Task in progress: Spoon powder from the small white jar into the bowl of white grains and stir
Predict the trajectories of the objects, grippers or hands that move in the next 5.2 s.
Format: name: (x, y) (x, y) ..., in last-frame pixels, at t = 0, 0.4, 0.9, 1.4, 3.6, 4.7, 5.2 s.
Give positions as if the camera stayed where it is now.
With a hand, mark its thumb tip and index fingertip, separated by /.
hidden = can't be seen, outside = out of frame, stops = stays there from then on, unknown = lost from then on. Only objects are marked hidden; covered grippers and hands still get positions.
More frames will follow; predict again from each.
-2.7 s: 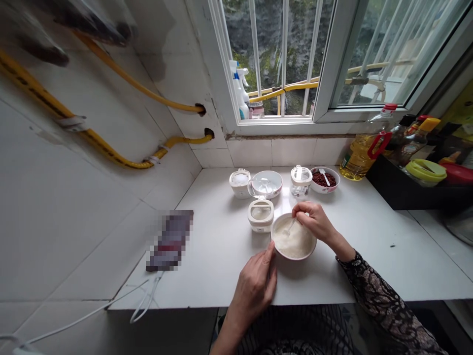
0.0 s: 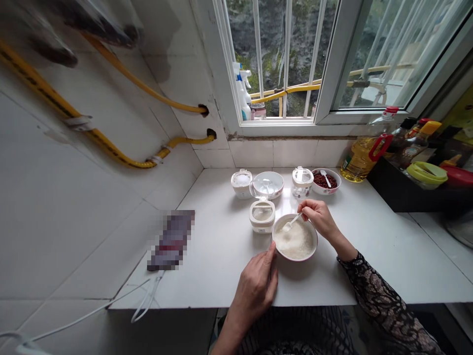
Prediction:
small white plastic spoon: (294, 220) (294, 220) (295, 220) (296, 219) (294, 212) (295, 220) (288, 208)
right hand: (304, 210)/(298, 215) (304, 210)/(299, 214) (304, 209)/(300, 213) (305, 209)/(301, 212) (305, 206)/(298, 210) (306, 209)/(302, 213) (300, 203)/(296, 205)

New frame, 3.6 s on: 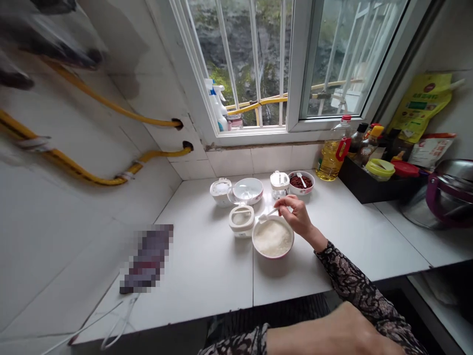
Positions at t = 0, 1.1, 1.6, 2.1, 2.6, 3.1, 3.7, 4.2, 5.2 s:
small white plastic spoon: (270, 213) (272, 220) (264, 210) (263, 213) (269, 224) (271, 219) (246, 217) (268, 222) (269, 220)
right hand: (279, 206)/(273, 210) (281, 209)/(277, 212) (274, 204)/(271, 206) (275, 206)/(269, 209) (276, 214)/(272, 219) (279, 209)/(276, 211) (261, 214)/(253, 217) (274, 214)/(269, 220) (278, 210)/(274, 213)

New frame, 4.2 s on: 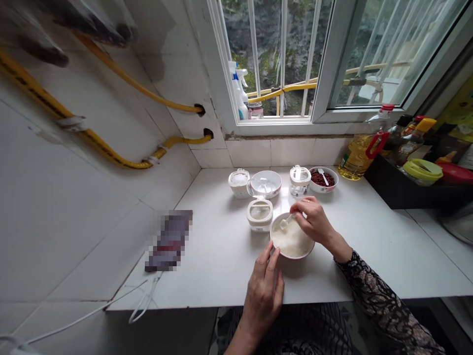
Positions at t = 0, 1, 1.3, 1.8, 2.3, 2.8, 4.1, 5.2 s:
small white plastic spoon: (288, 220) (290, 218) (285, 212) (269, 210) (287, 211) (292, 223) (289, 212) (290, 219)
left hand: (274, 270)/(280, 247) (275, 269)/(280, 248) (275, 270)/(280, 248) (273, 270)/(283, 255) (273, 269)/(283, 253) (274, 270)/(282, 250) (273, 256)/(277, 238) (271, 256)/(277, 238)
right hand: (295, 212)/(290, 217) (301, 209)/(296, 211) (298, 204)/(293, 206) (286, 210)/(276, 213) (302, 204)/(296, 207) (299, 214)/(295, 220) (300, 203)/(296, 205) (297, 212)/(292, 217)

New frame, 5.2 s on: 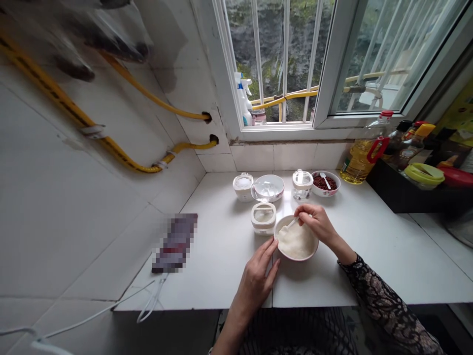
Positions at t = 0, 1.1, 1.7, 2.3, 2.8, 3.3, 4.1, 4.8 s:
small white plastic spoon: (293, 222) (286, 209) (294, 215) (292, 221) (292, 217) (273, 210) (290, 225) (294, 220)
right hand: (299, 215)/(294, 220) (298, 204)/(293, 206) (302, 211)/(296, 215) (303, 211)/(298, 215) (304, 209)/(299, 210) (287, 210)/(280, 212) (298, 217)/(293, 222) (305, 210)/(300, 212)

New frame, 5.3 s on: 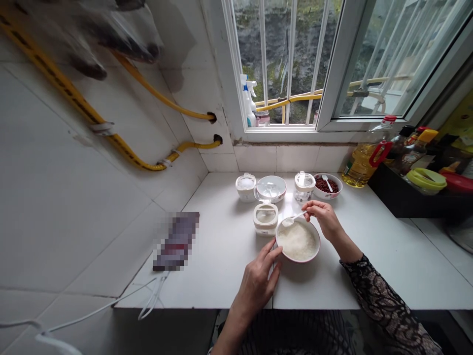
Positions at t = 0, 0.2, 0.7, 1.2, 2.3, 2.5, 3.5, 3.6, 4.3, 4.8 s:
small white plastic spoon: (296, 217) (292, 216) (275, 214) (291, 228) (296, 220) (289, 214) (296, 221) (293, 228) (297, 225) (296, 220)
right hand: (306, 209)/(303, 210) (303, 207)/(299, 209) (292, 214)/(283, 219) (298, 221)/(293, 227) (306, 211)/(302, 213) (299, 208)/(296, 209) (303, 212)/(297, 216) (299, 217)/(292, 222) (306, 213)/(300, 216) (305, 210)/(302, 211)

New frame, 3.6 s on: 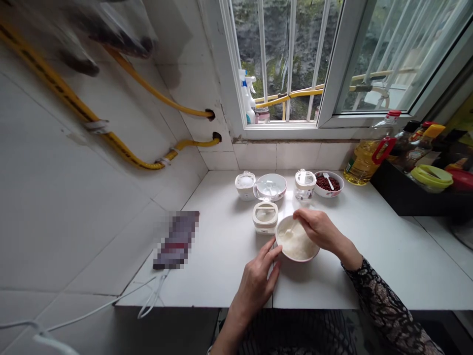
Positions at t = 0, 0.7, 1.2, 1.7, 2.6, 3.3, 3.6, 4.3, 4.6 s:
small white plastic spoon: (293, 227) (297, 224) (296, 218) (277, 211) (291, 226) stops
right hand: (299, 216)/(292, 221) (306, 212)/(300, 215) (305, 208)/(302, 209) (291, 210)/(284, 211) (300, 219)/(293, 223) (307, 213)/(302, 216) (302, 218)/(295, 222) (300, 219)/(295, 223) (306, 214)/(301, 215)

